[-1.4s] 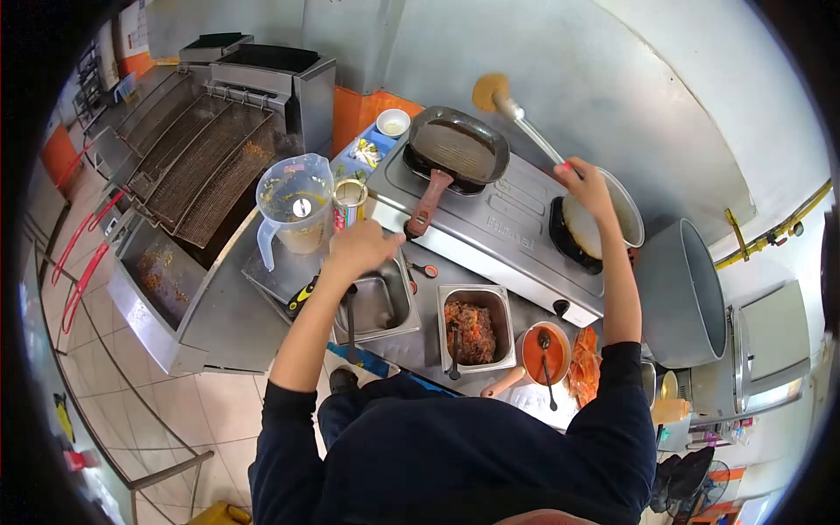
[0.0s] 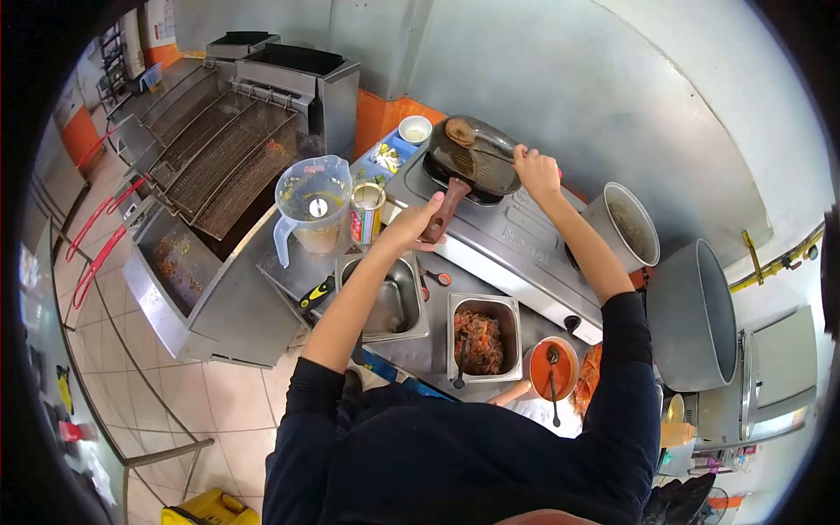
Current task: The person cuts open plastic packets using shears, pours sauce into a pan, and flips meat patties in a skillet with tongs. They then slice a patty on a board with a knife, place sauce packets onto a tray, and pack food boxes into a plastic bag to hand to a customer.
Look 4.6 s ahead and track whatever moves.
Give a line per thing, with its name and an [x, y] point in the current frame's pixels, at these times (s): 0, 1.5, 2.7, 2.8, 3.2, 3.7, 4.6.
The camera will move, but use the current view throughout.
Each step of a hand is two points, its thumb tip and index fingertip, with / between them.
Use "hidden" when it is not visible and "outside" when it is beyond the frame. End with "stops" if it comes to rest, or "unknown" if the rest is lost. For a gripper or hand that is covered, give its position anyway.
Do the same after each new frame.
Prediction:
red-handled metal tongs: [499, 150] [572, 92] [632, 386] [629, 437] outside outside outside
round meat patty: [459, 131] [538, 51] hidden hidden outside outside [586, 521]
square black grill pan: [474, 157] [475, 155] [531, 430] [519, 489] outside outside [456, 449]
left hand: [440, 195]/[437, 218] [460, 196]/[459, 214] [458, 474]/[453, 482] [444, 524]/outside outside outside [418, 476]/[414, 483]
right hand: [516, 165]/[528, 150] [590, 120]/[589, 137] [626, 414]/[639, 391] [618, 460]/[634, 436] outside outside outside

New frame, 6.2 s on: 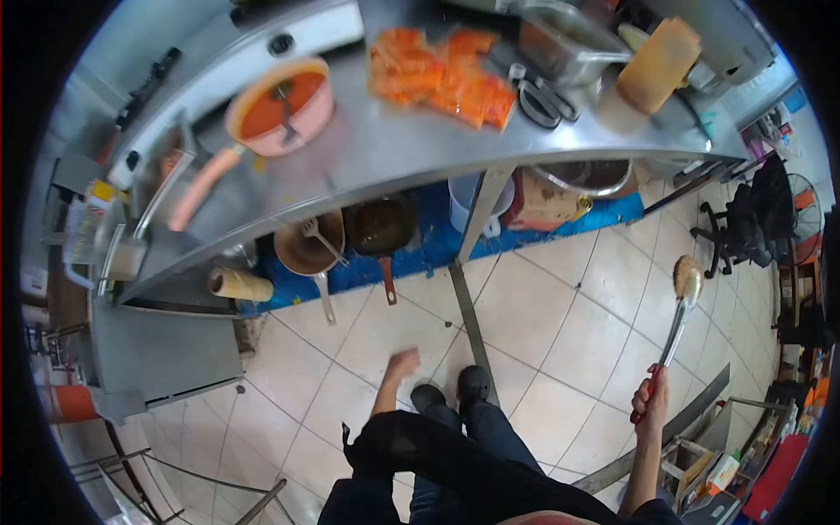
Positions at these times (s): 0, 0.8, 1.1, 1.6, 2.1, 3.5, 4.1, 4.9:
red-handled metal tongs: [672, 341] [766, 337] [768, 320] [763, 273] [789, 157] hidden hidden hidden
round meat patty: [686, 278] [778, 237] [775, 215] [747, 161] hidden hidden hidden hidden
pink saucepan: [280, 108] [278, 111] [263, 112] [242, 103] [113, 76] [135, 81] stops
dark sauce spoon: [285, 112] [291, 104] [278, 97] [218, 90] hidden [115, 74] stops
left hand: [407, 348]/[411, 346] [256, 190]/[250, 201] [250, 176]/[263, 201] [164, 208]/[178, 244] unknown
right hand: [666, 370]/[651, 372] [760, 377]/[741, 391] [764, 361]/[744, 372] [768, 322]/[749, 336] [808, 258]/[765, 282] unknown

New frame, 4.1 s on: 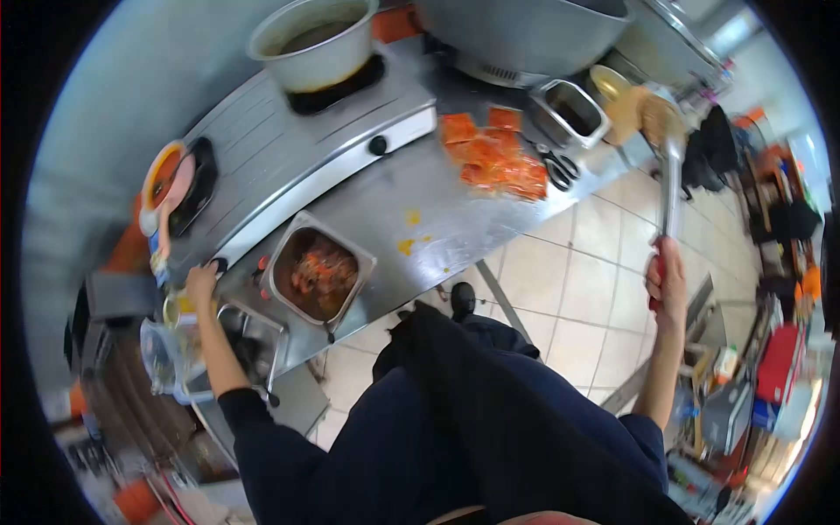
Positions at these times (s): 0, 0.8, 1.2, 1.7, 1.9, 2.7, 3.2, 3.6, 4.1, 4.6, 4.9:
red-handled metal tongs: [671, 210] [669, 189] [670, 206] [704, 251] [708, 247] [691, 267] [670, 304] [679, 308] [679, 308] [702, 286] [742, 290]
round meat patty: [660, 122] [654, 102] [657, 115] [704, 185] [707, 187] [695, 186] [687, 217] [700, 221] [699, 222] [714, 235] [752, 258]
small black ladle: [256, 375] [257, 379] [210, 306] [505, 146] [586, 120] [158, 190] [149, 209] [123, 237] [258, 372] hidden hidden
left hand: [215, 263]/[206, 272] [244, 348]/[225, 354] [225, 326]/[217, 340] [578, 124]/[567, 119] [588, 111]/[560, 109] [167, 163]/[180, 155] [170, 226]/[173, 229] [159, 273]/[162, 274] [262, 387]/[226, 383] [591, 232]/[575, 229] [616, 237]/[606, 239]
right hand: [670, 242]/[654, 245] [677, 226]/[660, 226] [669, 239]/[653, 241] [702, 281]/[690, 285] [704, 281]/[693, 283] [688, 300]/[673, 300] [667, 339]/[650, 337] [673, 343]/[655, 338] [674, 336]/[658, 332] [702, 307]/[690, 310] [738, 307]/[730, 308]

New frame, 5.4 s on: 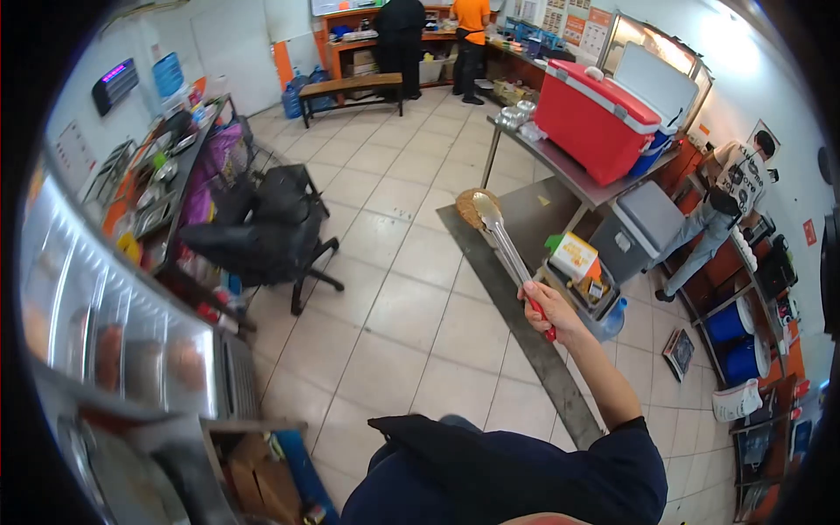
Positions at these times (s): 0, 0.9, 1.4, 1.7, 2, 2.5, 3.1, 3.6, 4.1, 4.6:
red-handled metal tongs: [512, 259] [487, 66] [529, 75] [553, 72] [572, 73] [605, 85] [613, 88] [607, 90] [597, 79] [591, 75]
round meat patty: [478, 209] [488, 65] [534, 76] [561, 73] [581, 74] [611, 85] [618, 90] [608, 91] [593, 88] [593, 88]
ribbed gold plate: hidden hidden [589, 80] [589, 80] [589, 80] [595, 92] [615, 89] [613, 96] stops
crumpled clear plastic bag: hidden hidden hidden hidden [595, 89] [595, 89] [595, 89] [611, 81] [610, 89] [610, 89]
left hand: [348, 422]/[343, 421] [366, 190]/[363, 194] [457, 75]/[455, 77] [455, 98]/[453, 100] [532, 69]/[535, 65] [587, 85]/[582, 85] [604, 86]/[607, 84] [607, 77]/[610, 74] [591, 75]/[595, 73] [591, 78]/[594, 75]
right hand: [529, 284]/[525, 300] [490, 72]/[487, 77] [526, 76]/[523, 80] [549, 73]/[546, 75] [569, 73]/[566, 75] [601, 84]/[598, 86] [610, 87]/[607, 89] [605, 90]/[605, 92] [597, 79]/[602, 81] [597, 82]/[599, 80]

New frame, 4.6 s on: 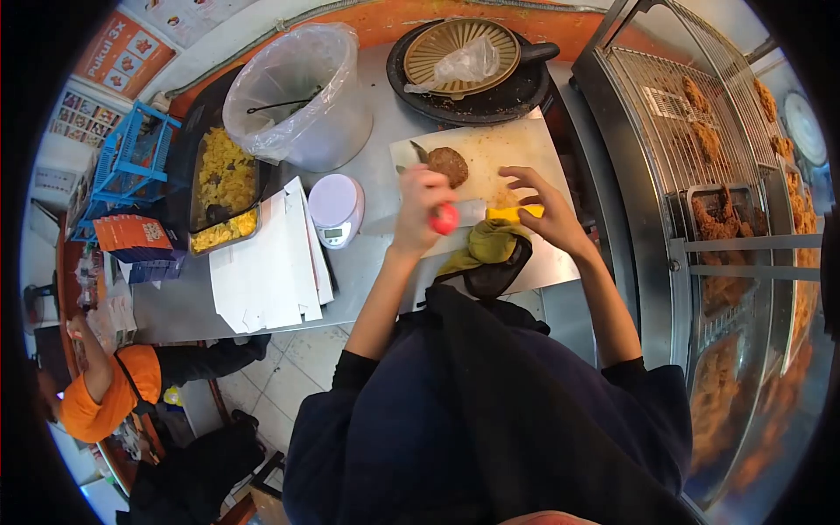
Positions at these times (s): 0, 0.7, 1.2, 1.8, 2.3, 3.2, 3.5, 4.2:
red-handled metal tongs: [433, 190] [370, 148] [380, 161] [391, 177] [396, 181] [445, 197] [445, 189] [417, 170]
yellow-handled knife: [488, 213] [517, 196] [497, 199] [470, 177] [461, 180] [464, 188] [489, 203] [529, 183]
left hand: [451, 204]/[458, 192] [375, 114]/[365, 130] [399, 122]/[390, 139] [403, 135]/[392, 152] [399, 140]/[389, 158] [382, 174]/[377, 188] [387, 179]/[383, 192] [422, 174]/[403, 173]
right hand: [518, 218]/[502, 186] [539, 221]/[550, 243] [516, 216]/[525, 241] [493, 188]/[519, 222] [482, 193]/[511, 224] [481, 196]/[497, 229] [497, 204]/[517, 238] [551, 210]/[577, 215]

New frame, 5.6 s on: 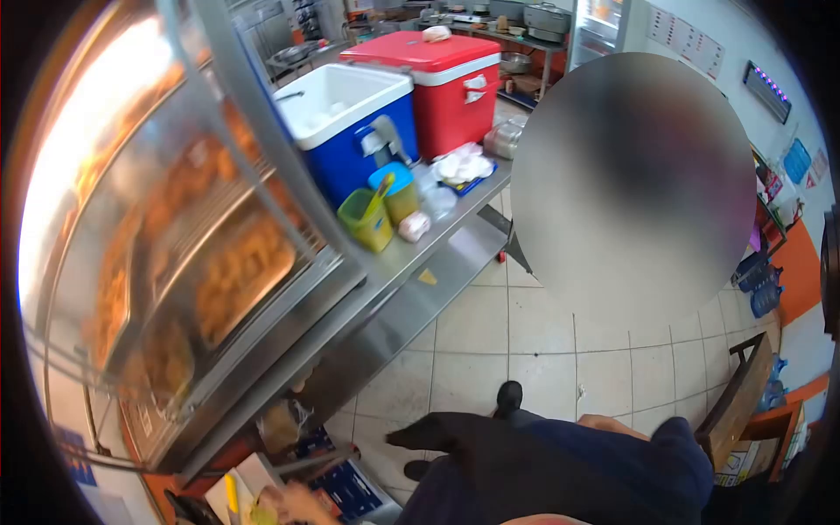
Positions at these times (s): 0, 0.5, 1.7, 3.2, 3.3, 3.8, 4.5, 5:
yellow-green and black cloth: [265, 513] hidden [643, 103] [652, 119] [651, 118] [650, 114] [644, 115] hidden
left hand: [295, 489]/[285, 491] [312, 420]/[309, 417] [632, 113]/[631, 113] [655, 121]/[654, 123] [655, 120]/[654, 122] [654, 117]/[654, 118] [647, 118]/[647, 120] [612, 103]/[613, 105]
right hand: [573, 427]/[574, 434] [623, 389]/[622, 392] [669, 129]/[669, 130] [666, 100]/[667, 101] [665, 99]/[667, 101] [673, 90]/[673, 90] [665, 73]/[666, 74] [680, 76]/[681, 75]

